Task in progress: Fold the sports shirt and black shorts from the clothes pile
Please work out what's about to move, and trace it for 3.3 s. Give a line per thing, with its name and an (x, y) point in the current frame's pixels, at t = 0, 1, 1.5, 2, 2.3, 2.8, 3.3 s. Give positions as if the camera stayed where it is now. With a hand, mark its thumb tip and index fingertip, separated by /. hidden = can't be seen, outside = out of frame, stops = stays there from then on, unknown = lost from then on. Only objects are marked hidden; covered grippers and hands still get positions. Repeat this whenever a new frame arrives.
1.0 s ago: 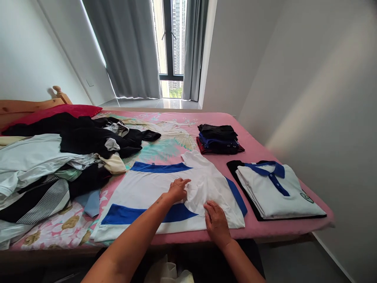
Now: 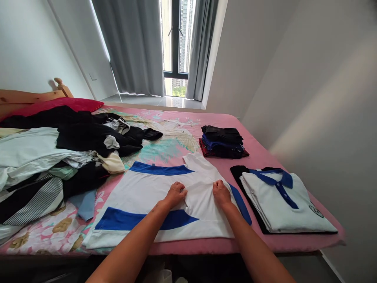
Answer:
left hand: (185, 190)/(185, 193) (201, 208)/(204, 196) (210, 201)/(214, 191) (217, 198)/(217, 187) (217, 198)/(217, 187) (218, 199)/(218, 187) (204, 199)/(203, 186)
right hand: (215, 182)/(214, 185) (211, 198)/(209, 192) (232, 214)/(236, 203) (244, 232)/(242, 228) (242, 227)/(242, 233) (247, 225)/(247, 224) (208, 197)/(207, 186)

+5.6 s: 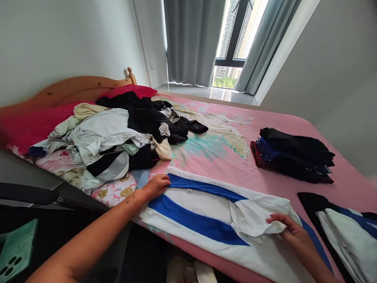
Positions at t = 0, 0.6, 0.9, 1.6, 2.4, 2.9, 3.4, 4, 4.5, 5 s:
white and blue sports shirt: (227, 216) (226, 222) (226, 220) (219, 217) (225, 217) (223, 217) (222, 216) (221, 215) (224, 217) (225, 218)
left hand: (168, 184)/(172, 184) (165, 191)/(168, 189) (165, 196)/(168, 189) (257, 250)/(253, 217) (243, 225)/(248, 228) (242, 227)/(247, 226) (240, 222)/(245, 221) (244, 230)/(249, 228) (243, 222)/(250, 222) (256, 224)/(264, 225)
right hand: (274, 223)/(272, 217) (281, 230)/(275, 225) (285, 235)/(278, 230) (296, 235)/(287, 231) (304, 256)/(295, 248) (296, 264)/(300, 248) (296, 258)/(295, 239) (298, 259)/(290, 243) (302, 263)/(294, 247) (302, 257)/(293, 252)

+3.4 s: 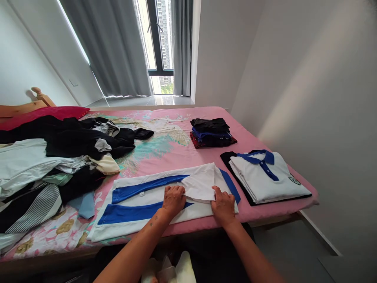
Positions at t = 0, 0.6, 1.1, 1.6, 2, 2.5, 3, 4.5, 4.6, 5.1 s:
left hand: (181, 195)/(185, 193) (185, 199)/(187, 196) (182, 194)/(188, 192) (189, 190)/(196, 188) (208, 194)/(207, 183) (207, 207)/(215, 191) (207, 205)/(212, 189) (210, 205)/(214, 191) (212, 208)/(214, 191) (193, 177)/(197, 172)
right hand: (216, 198)/(213, 187) (216, 197)/(213, 191) (216, 198)/(213, 192) (216, 195)/(214, 196) (215, 179)/(215, 179) (213, 173)/(215, 177) (208, 177)/(213, 182) (214, 175)/(212, 167) (215, 173)/(214, 166) (213, 164)/(216, 169)

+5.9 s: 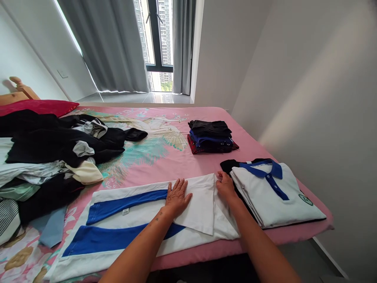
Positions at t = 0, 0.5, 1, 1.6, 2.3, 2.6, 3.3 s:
white and blue sports shirt: (158, 217) (157, 217) (159, 217) (162, 219) (167, 221) (161, 225) (160, 229)
right hand: (218, 181)/(216, 172) (214, 176)/(211, 175) (192, 189)/(195, 179) (193, 195)/(198, 184) (194, 197)/(199, 186) (183, 195)/(188, 185) (97, 229)/(98, 217)

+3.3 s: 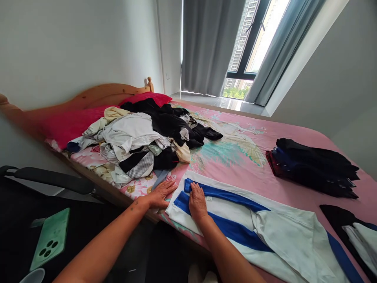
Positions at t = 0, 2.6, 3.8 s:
white and blue sports shirt: (247, 226) (251, 224) (270, 231)
left hand: (172, 203)/(178, 186) (173, 187)/(194, 184) (219, 207)/(218, 192)
right hand: (192, 192)/(191, 183) (192, 182)/(194, 176) (236, 192)/(232, 183)

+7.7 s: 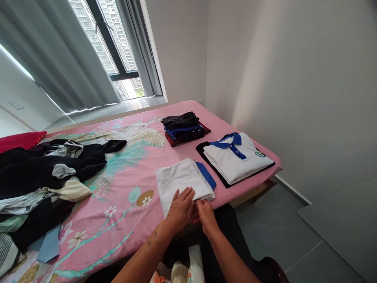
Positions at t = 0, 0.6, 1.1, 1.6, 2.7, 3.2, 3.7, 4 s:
left hand: (192, 203)/(197, 194) (193, 201)/(197, 192) (199, 214)/(202, 199) (180, 203)/(183, 192) (155, 178)/(157, 171) (156, 178)/(156, 177) (169, 192)/(166, 180) (170, 209)/(161, 191)
right hand: (195, 198)/(193, 202) (191, 199)/(188, 206) (191, 223)/(191, 232) (207, 196)/(210, 201) (185, 176)/(184, 169) (185, 178)/(185, 170) (178, 174)/(181, 166) (172, 176)/(174, 167)

